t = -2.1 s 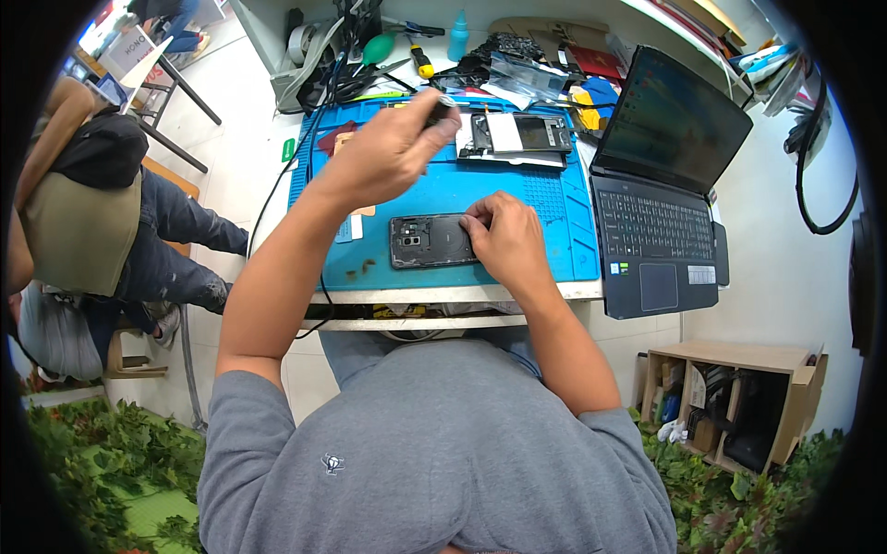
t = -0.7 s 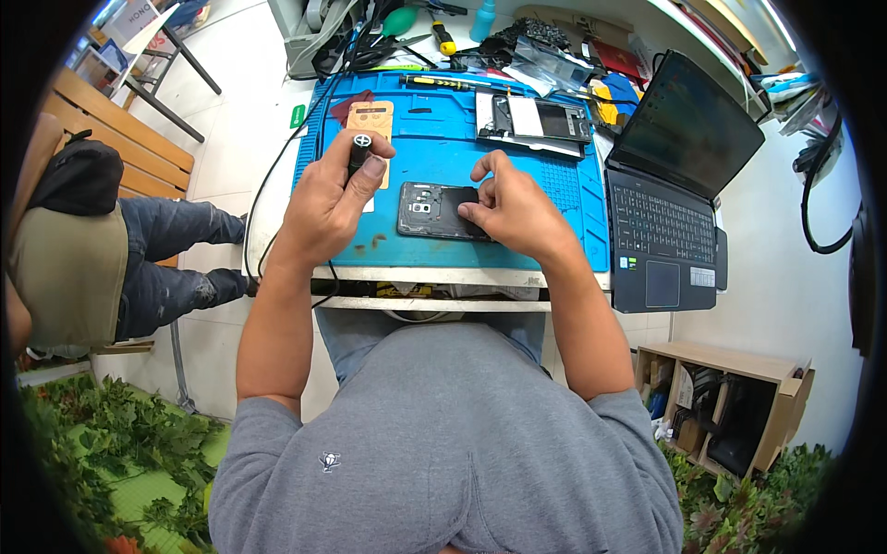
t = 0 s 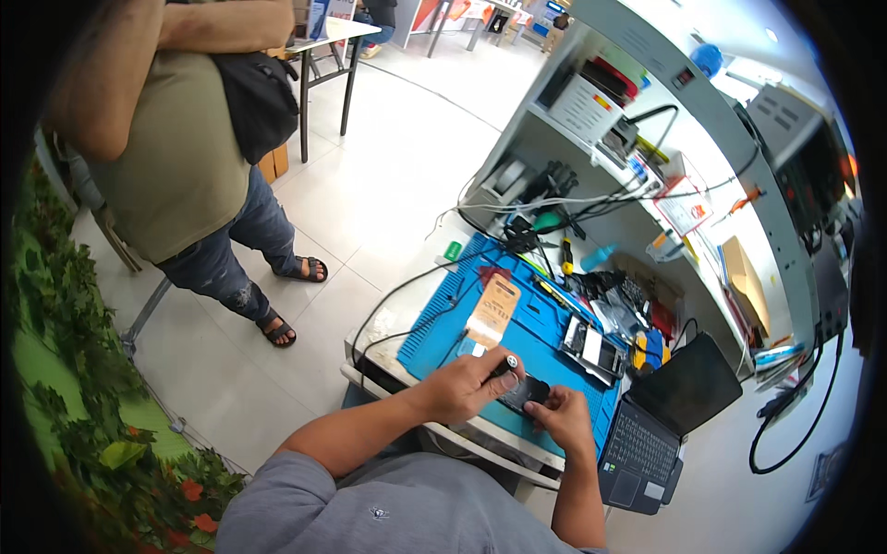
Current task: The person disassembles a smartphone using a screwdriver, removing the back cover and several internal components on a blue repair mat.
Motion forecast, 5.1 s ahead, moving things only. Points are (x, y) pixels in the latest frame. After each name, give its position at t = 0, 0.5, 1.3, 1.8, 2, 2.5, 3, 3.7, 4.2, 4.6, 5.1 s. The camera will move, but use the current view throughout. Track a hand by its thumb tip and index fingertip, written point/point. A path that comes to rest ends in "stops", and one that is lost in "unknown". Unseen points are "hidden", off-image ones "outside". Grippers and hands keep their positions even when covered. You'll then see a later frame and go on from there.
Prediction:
black and green screwdriver: (503, 367) (478, 357) (484, 356) (504, 354) (508, 348) (533, 340) (506, 324) (488, 363) (490, 364) (499, 368) (519, 382)
opened black smartphone: (528, 396) (525, 392) (513, 389) (511, 388) (510, 388) (513, 392) (513, 391) (516, 390) (520, 393) stops
black inner phone cover with charging coil: (525, 395) (518, 389) (506, 385) (506, 384) (505, 383) (505, 387) (505, 387) (506, 385) stops
left hand: (515, 379)/(514, 374) (492, 369)/(495, 374) (491, 344)/(493, 336) (512, 370)/(521, 309) (513, 362)/(518, 295) (530, 356)/(556, 304) (508, 335)/(519, 278) (492, 376)/(499, 321) (493, 377)/(500, 319) (499, 380)/(515, 331) (516, 396)/(538, 341)
right hand: (525, 405)/(536, 405) (530, 405)/(535, 401) (515, 395)/(516, 387) (520, 388)/(517, 378) (522, 389)/(519, 378) (528, 393)/(535, 383) (532, 392)/(536, 383) (541, 395)/(537, 378) (536, 386)/(541, 352) (542, 391)/(543, 360) (539, 391)/(542, 349)

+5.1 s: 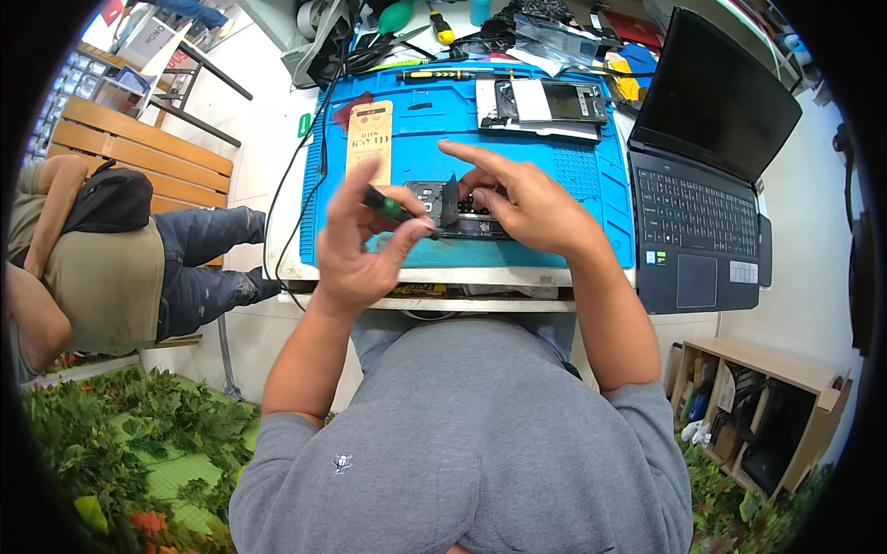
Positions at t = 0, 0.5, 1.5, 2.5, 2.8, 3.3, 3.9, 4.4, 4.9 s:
black and green screwdriver: (396, 211) (419, 207) hidden hidden hidden (370, 195) (329, 222) stops
opened black smartphone: (463, 211) (465, 210) (469, 216) (466, 209) (458, 210) (451, 210) (439, 209) (446, 206) (455, 207)
black inner phone cover with charging coil: (442, 204) (453, 206) (460, 210) (448, 204) stops
left hand: (422, 224)/(370, 151) (449, 221)/(422, 166) (459, 226)/(484, 184) (456, 220)/(487, 156) (456, 226)/(488, 164) (399, 197)/(363, 134) (343, 215)/(302, 169) (347, 224)/(305, 179) (353, 219)/(312, 175)
right hand: (481, 195)/(444, 145) (505, 190)/(475, 174) (506, 208)/(485, 181) (471, 248)/(470, 233) (462, 236)/(469, 232) (468, 239)/(471, 238) (470, 234)/(475, 227) (474, 229)/(477, 224) (472, 247)/(476, 243)

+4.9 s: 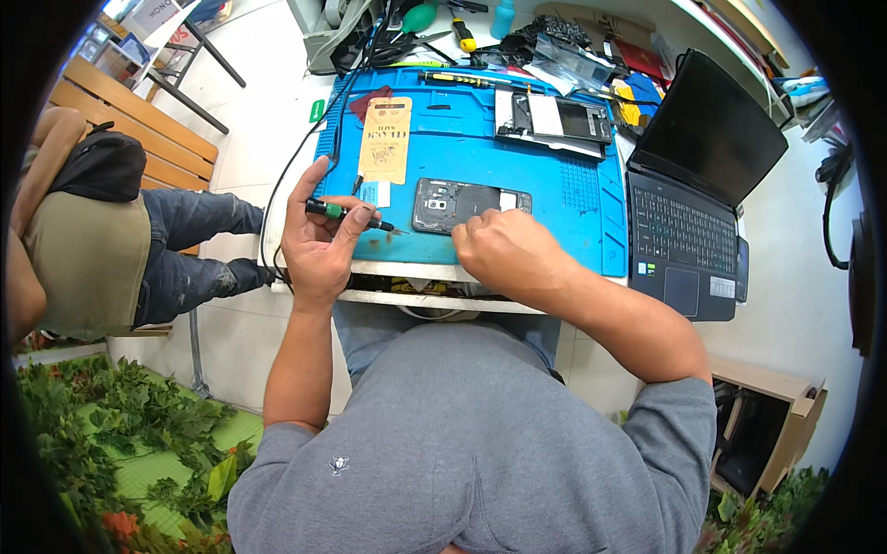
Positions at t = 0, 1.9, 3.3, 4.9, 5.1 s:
black and green screwdriver: (346, 215) (443, 200) (432, 200) hidden (439, 194)
left hand: (367, 209)/(328, 160) (472, 214)/(462, 148) (458, 213)/(439, 150) (470, 232)/(507, 170) (458, 210)/(458, 136)
right hand: (478, 248)/(482, 245) (485, 240)/(484, 218) (479, 280)/(496, 288) (480, 240)/(486, 227) (476, 238)/(481, 229)

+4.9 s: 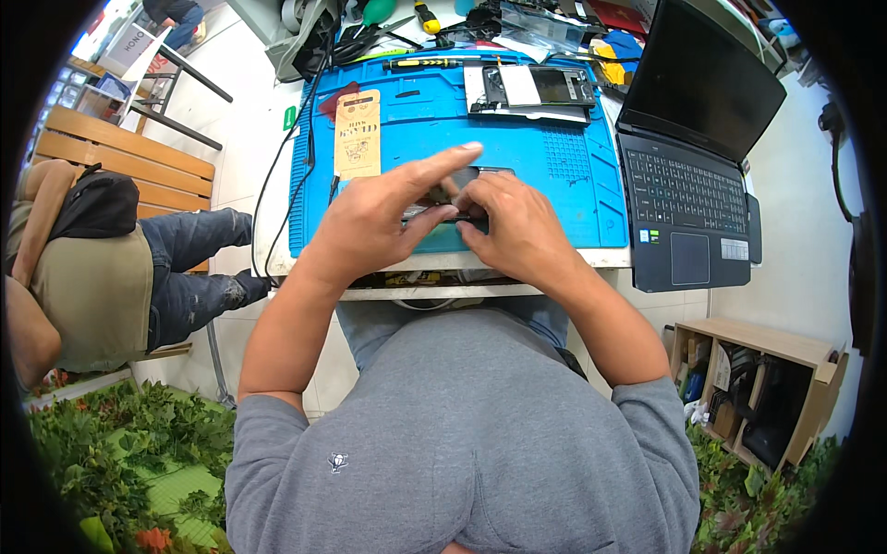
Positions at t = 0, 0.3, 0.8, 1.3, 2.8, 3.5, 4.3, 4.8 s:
black and green screwdriver: hidden (410, 183) (342, 181) (317, 171) (388, 152) stops
opened black smartphone: (459, 193) (455, 193) (451, 194) (451, 194) (446, 194) (442, 195) (435, 191) (445, 193)
black inner phone cover with charging coil: (453, 184) (453, 184) (453, 184) (453, 184) (429, 190) (428, 188) (364, 177) (347, 169)
left hand: (450, 218)/(474, 148) (433, 197)/(416, 121) (377, 184)/(316, 122) (345, 169)/(299, 117) (380, 198)/(435, 163) (385, 196)/(431, 170) (392, 221)/(403, 141) (385, 212)/(369, 119)
right hand: (466, 224)/(470, 210) (462, 223)/(466, 212) (475, 106)/(481, 104) (475, 167)/(484, 146) (459, 174)/(463, 158) (453, 179)/(459, 154) (447, 210)/(451, 156) (459, 223)/(447, 167)

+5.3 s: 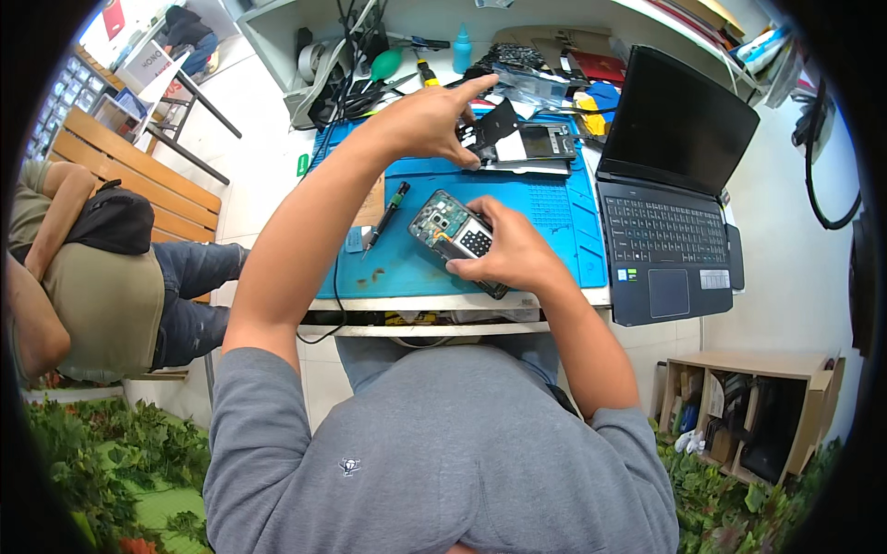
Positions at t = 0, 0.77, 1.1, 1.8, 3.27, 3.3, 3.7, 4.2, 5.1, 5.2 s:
opened black smartphone: (459, 240) (513, 223) (517, 220) (477, 220) (471, 232) (471, 232) (468, 238) (497, 205) (520, 223) (540, 214)
black inner phone cover with charging coil: (486, 130) (477, 150) stops
left hand: (469, 164)/(495, 77) (438, 150)/(505, 112) (444, 130)/(512, 119) (457, 200)/(462, 185) (454, 209)/(455, 198) (454, 208)/(456, 198) (445, 215)/(443, 204) (461, 244)/(451, 201) (452, 193)/(450, 151) (452, 115)/(438, 82)
right hand: (454, 269)/(465, 218) (518, 219)/(517, 200) (525, 224)/(525, 199) (484, 227)/(485, 198) (479, 241)/(476, 207) (479, 240)/(476, 206) (475, 247)/(472, 211) (497, 222)/(499, 196) (514, 238)/(508, 217) (528, 226)/(521, 209)

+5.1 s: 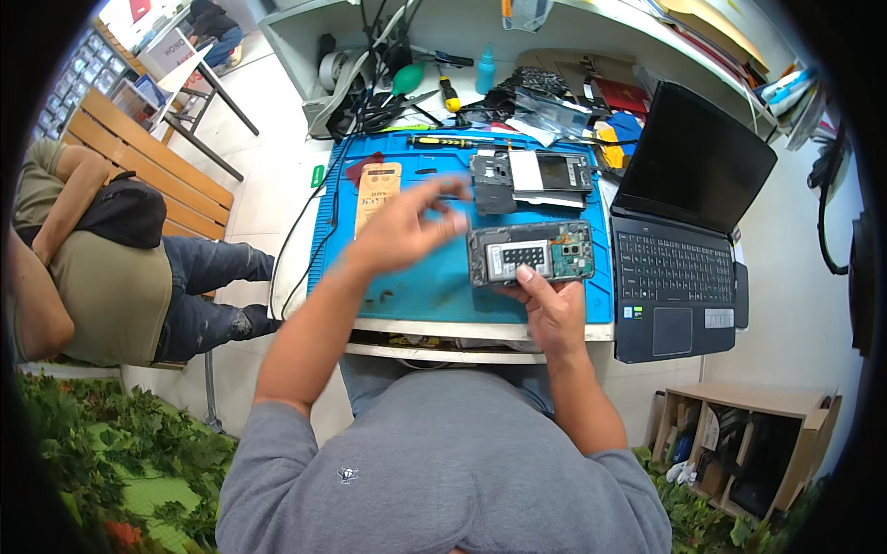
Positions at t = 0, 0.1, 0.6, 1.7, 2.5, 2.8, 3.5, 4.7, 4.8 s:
opened black smartphone: (531, 253) (551, 245) (558, 238) (559, 238) (544, 243) (544, 242) (546, 243) (533, 249) (535, 246)
blue squeeze bottle: (485, 72) (485, 72) (477, 65) (439, 91) (459, 257) (463, 258) (462, 265) (454, 63) (457, 62)
left hand: (464, 220)/(466, 176) (470, 138)/(457, 103) (484, 78)/(459, 45) (445, 114)/(432, 83) (453, 274)/(449, 240) (458, 277)/(453, 246) (458, 285)/(451, 256) (469, 78)/(453, 54) (466, 72)/(448, 50)
right hand: (524, 269)/(518, 247) (538, 258)/(532, 240) (549, 250)/(543, 232) (554, 250)/(547, 231) (534, 260)/(530, 235) (537, 260)/(531, 234) (538, 261)/(535, 233) (532, 258)/(521, 242) (531, 255)/(520, 239)

